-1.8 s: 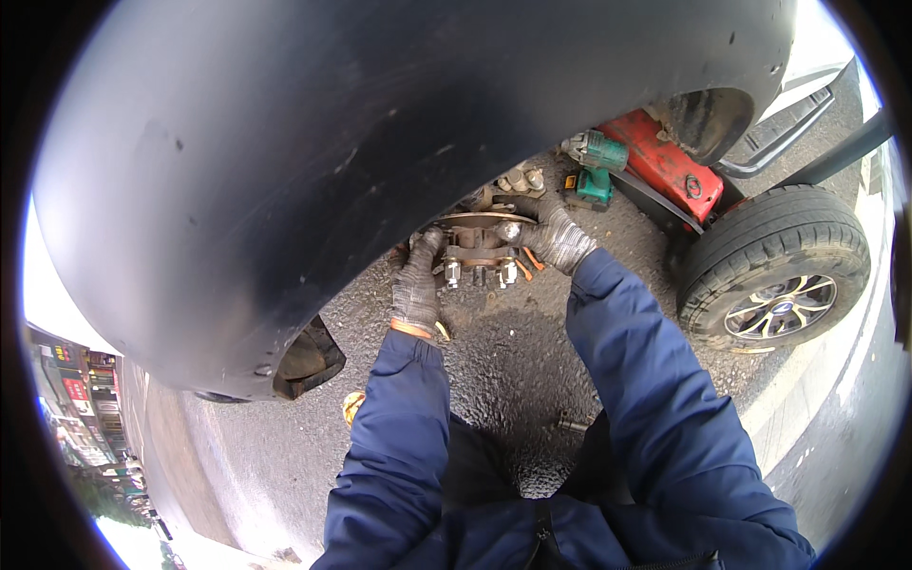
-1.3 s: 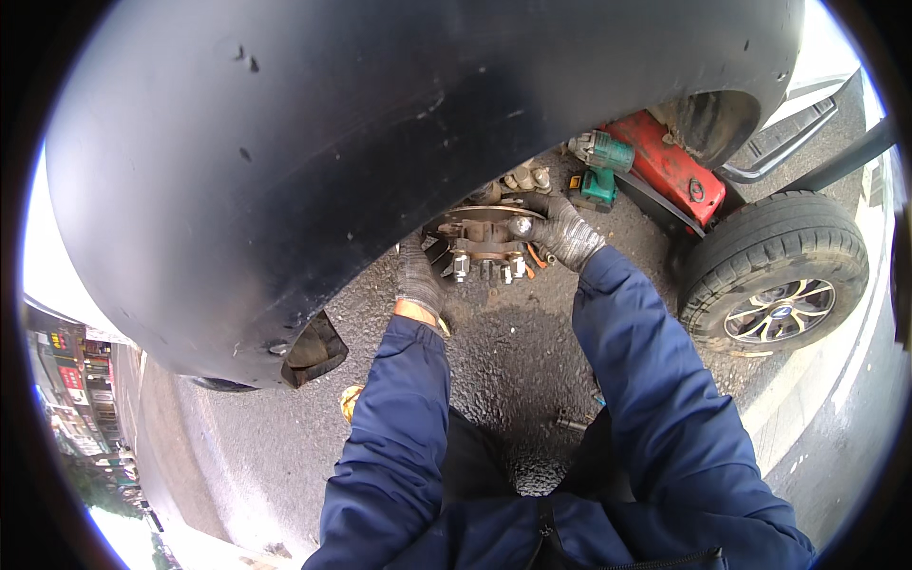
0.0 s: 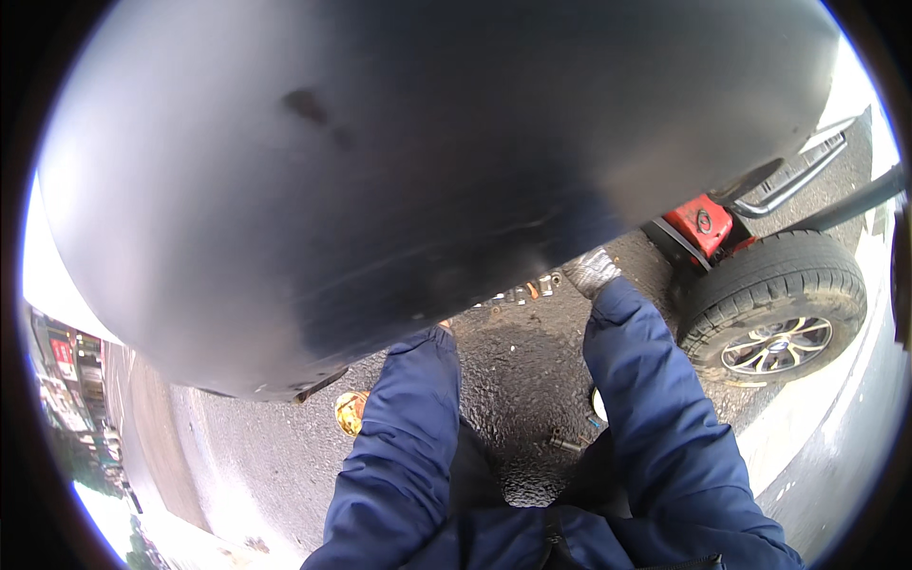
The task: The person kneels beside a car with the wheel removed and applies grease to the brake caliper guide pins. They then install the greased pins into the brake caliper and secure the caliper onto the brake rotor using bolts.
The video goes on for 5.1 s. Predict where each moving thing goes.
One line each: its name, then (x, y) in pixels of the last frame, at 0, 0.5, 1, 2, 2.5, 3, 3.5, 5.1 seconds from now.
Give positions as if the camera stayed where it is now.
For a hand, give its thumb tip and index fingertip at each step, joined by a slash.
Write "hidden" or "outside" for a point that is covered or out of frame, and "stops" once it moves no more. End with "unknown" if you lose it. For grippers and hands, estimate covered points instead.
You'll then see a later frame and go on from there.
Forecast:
brake rotor and wheel hub assembly: (510, 294) (519, 281) (506, 245) stops
rusty metal guide pin: hidden hidden hidden (545, 263) (578, 300) (552, 343) (343, 447) (314, 552)
left hand: (432, 238)/(449, 230) (437, 235)/(456, 231) (464, 243)/(462, 233) (449, 254)/(447, 238) (447, 310)/(439, 299) (577, 377)/(535, 340) (340, 471)/(334, 463) (326, 565)/(317, 562)
right hand: (534, 248)/(538, 223) (539, 248)/(543, 222) (577, 212)/(564, 198) (562, 277)/(564, 273) (596, 322)/(589, 317) (564, 358)/(552, 366) (449, 415)/(446, 411) (361, 390)/(366, 385)

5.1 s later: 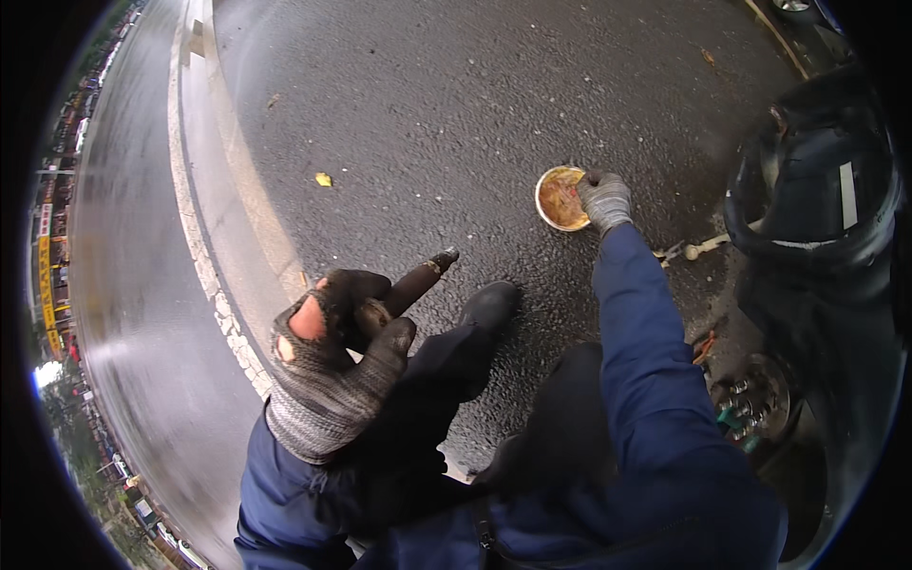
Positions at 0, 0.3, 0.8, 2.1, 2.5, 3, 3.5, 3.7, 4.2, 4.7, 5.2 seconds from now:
rusty metal guide pin: (410, 286) (423, 290) (413, 295) (419, 293) (431, 279) (476, 259) (502, 251) (496, 232) (443, 235) (406, 227) (412, 233)
small red-tipped grease brush: (573, 192) (562, 193) (577, 200) (577, 202) (576, 193) (514, 250) (558, 223) (576, 220) (580, 203) stops
left hand: (399, 328)/(389, 300) (417, 331)/(401, 299) (417, 332)/(400, 295) (420, 334)/(405, 291) (411, 320)/(395, 286) (434, 283)/(436, 260) (437, 283)/(452, 251) (437, 261)/(452, 233) (393, 267)/(408, 243) (354, 254)/(372, 239) (366, 265)/(380, 247)
right hand: (578, 183)/(582, 184) (566, 200)/(571, 194) (593, 217)/(592, 211) (592, 199)/(594, 191) (585, 187)/(581, 185) (526, 307)/(532, 269) (605, 255)/(579, 242) (604, 242)/(589, 239) (597, 211)/(603, 206) (599, 218)/(594, 214) (578, 200)/(590, 201)

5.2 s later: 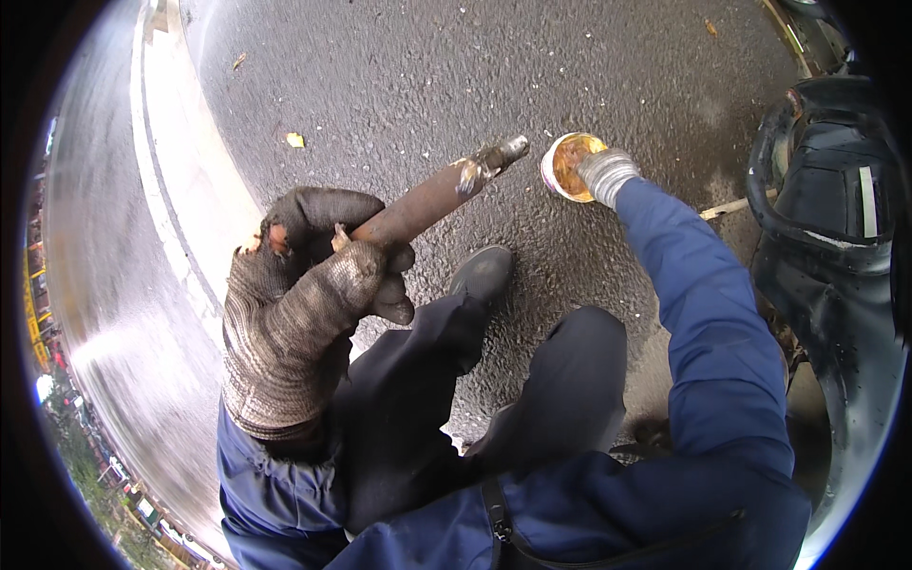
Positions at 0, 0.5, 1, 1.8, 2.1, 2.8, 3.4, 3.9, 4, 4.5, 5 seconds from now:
rusty metal guide pin: (430, 201) (462, 220) (709, 309) (768, 340) (777, 375) (783, 394) (788, 411) (792, 408) (795, 407) (786, 399) (765, 373)
small red-tipped grease brush: (573, 168) (596, 136) (730, 246) (793, 325) (785, 323) (807, 384) (793, 370) (795, 337) (793, 342) (791, 351) (789, 327)
left hand: (371, 253)/(379, 220) (398, 283)/(396, 232) (637, 424)/(612, 293) (714, 405)/(711, 346) (729, 453)/(723, 360) (731, 471)/(775, 358) (729, 453)/(787, 400) (733, 460)/(740, 424) (737, 459)/(743, 424) (744, 460)/(748, 387) (696, 409)/(743, 403)
right hand: (577, 159)/(588, 160) (622, 161)/(615, 136) (752, 295)/(730, 285) (799, 360)/(784, 342) (790, 356)/(779, 345) (807, 408)/(796, 397) (805, 389)/(793, 370) (802, 367)/(789, 350) (796, 372)/(782, 362) (804, 376)/(788, 367) (814, 334)/(795, 335)

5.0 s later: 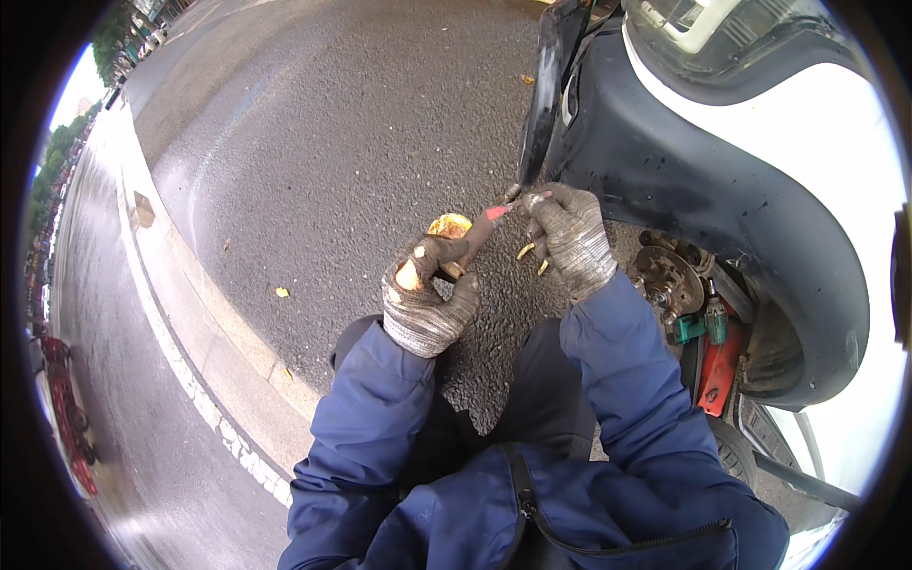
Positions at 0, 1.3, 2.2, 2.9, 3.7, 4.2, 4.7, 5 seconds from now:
rusty metal guide pin: (477, 235) (445, 222) (343, 227) (310, 249) (323, 266) (324, 257) (363, 220) (377, 215)
small red-tipped grease brush: (500, 211) (463, 213) (473, 234) (465, 240) (464, 244) (459, 235) (377, 211) (387, 220)
left hand: (464, 278)/(461, 251) (396, 239)/(449, 225) (302, 257)/(328, 254) (267, 285)/(300, 259) (271, 285)/(316, 270) (280, 275)/(318, 273) (322, 235)/(365, 224) (337, 234)/(368, 231)
right hand: (529, 199)/(520, 211) (492, 229)/(475, 232) (482, 231)/(490, 230) (471, 231)/(476, 225) (472, 248)/(474, 247) (467, 225)/(470, 232) (415, 236)/(393, 203) (432, 248)/(408, 206)

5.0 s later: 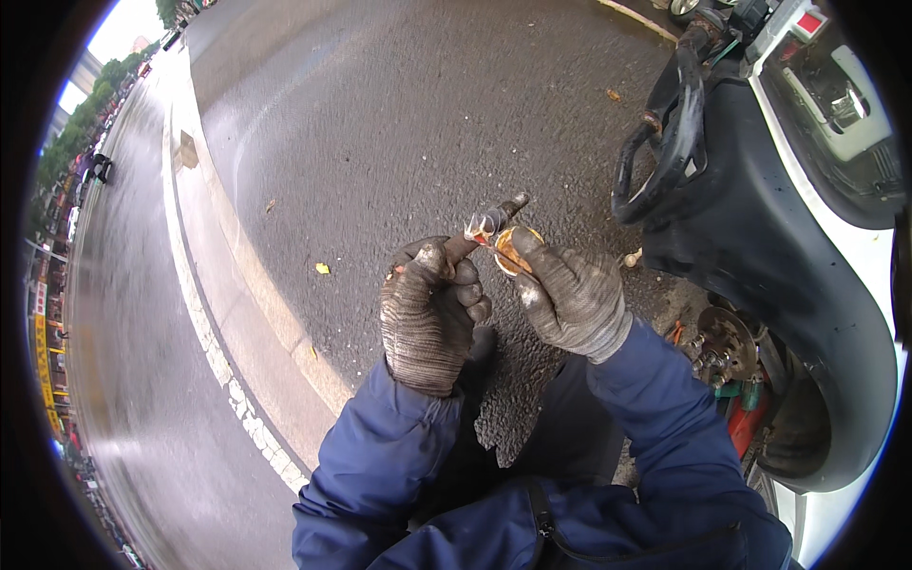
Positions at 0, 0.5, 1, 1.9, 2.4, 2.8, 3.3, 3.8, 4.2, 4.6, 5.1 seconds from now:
rusty metal guide pin: (476, 234) (488, 237) (494, 229) (487, 224) (499, 228) (501, 227) (512, 236) stops
small red-tipped grease brush: (484, 241) (500, 241) (496, 241) (514, 221) (501, 235) (502, 261) (527, 215) (506, 262) (512, 250) (498, 259) (513, 249)
left hand: (424, 249)/(459, 249) (433, 254)/(459, 250) (463, 265)/(460, 241) (492, 283)/(453, 261) (504, 295)/(476, 270) (503, 299)/(482, 273) (499, 296)/(496, 277) (505, 292)/(472, 266) (477, 269)/(481, 260) (454, 252)/(475, 256) (442, 247)/(491, 247)
right hand: (529, 283)/(516, 233) (539, 286)/(519, 253) (532, 281)/(515, 249) (562, 248)/(539, 244) (556, 241)/(529, 242) (556, 262)/(532, 265) (579, 219)/(555, 217) (550, 280)/(529, 278) (562, 265)/(539, 261) (542, 272)/(523, 268) (548, 271)/(543, 261)

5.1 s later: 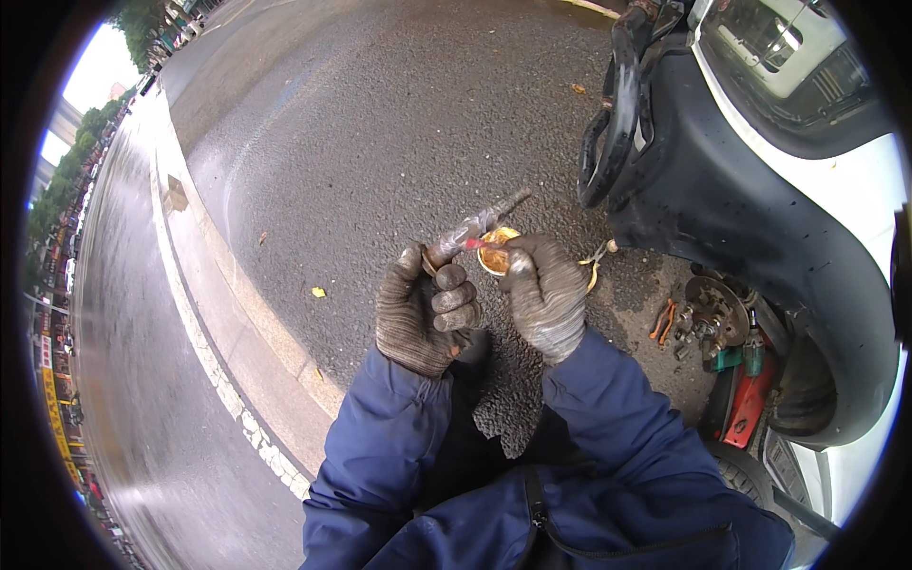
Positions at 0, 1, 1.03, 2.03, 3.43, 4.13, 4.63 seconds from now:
rusty metal guide pin: (472, 229) (433, 222) (430, 225) (563, 274) (715, 364) (681, 310) (675, 306)
small red-tipped grease brush: (477, 244) (517, 244) (517, 245) hidden hidden hidden hidden
left hand: (409, 248)/(453, 243) (380, 254)/(425, 240) (378, 257)/(425, 241) (537, 294)/(525, 306) (721, 313)/(717, 278) (712, 308)/(682, 288) (715, 318)/(699, 306)
right hand: (513, 260)/(507, 252) (539, 243)/(533, 240) (535, 246)/(531, 241) (534, 310)/(540, 301) (708, 387)/(703, 385) (675, 327)/(673, 325) (673, 315)/(671, 311)

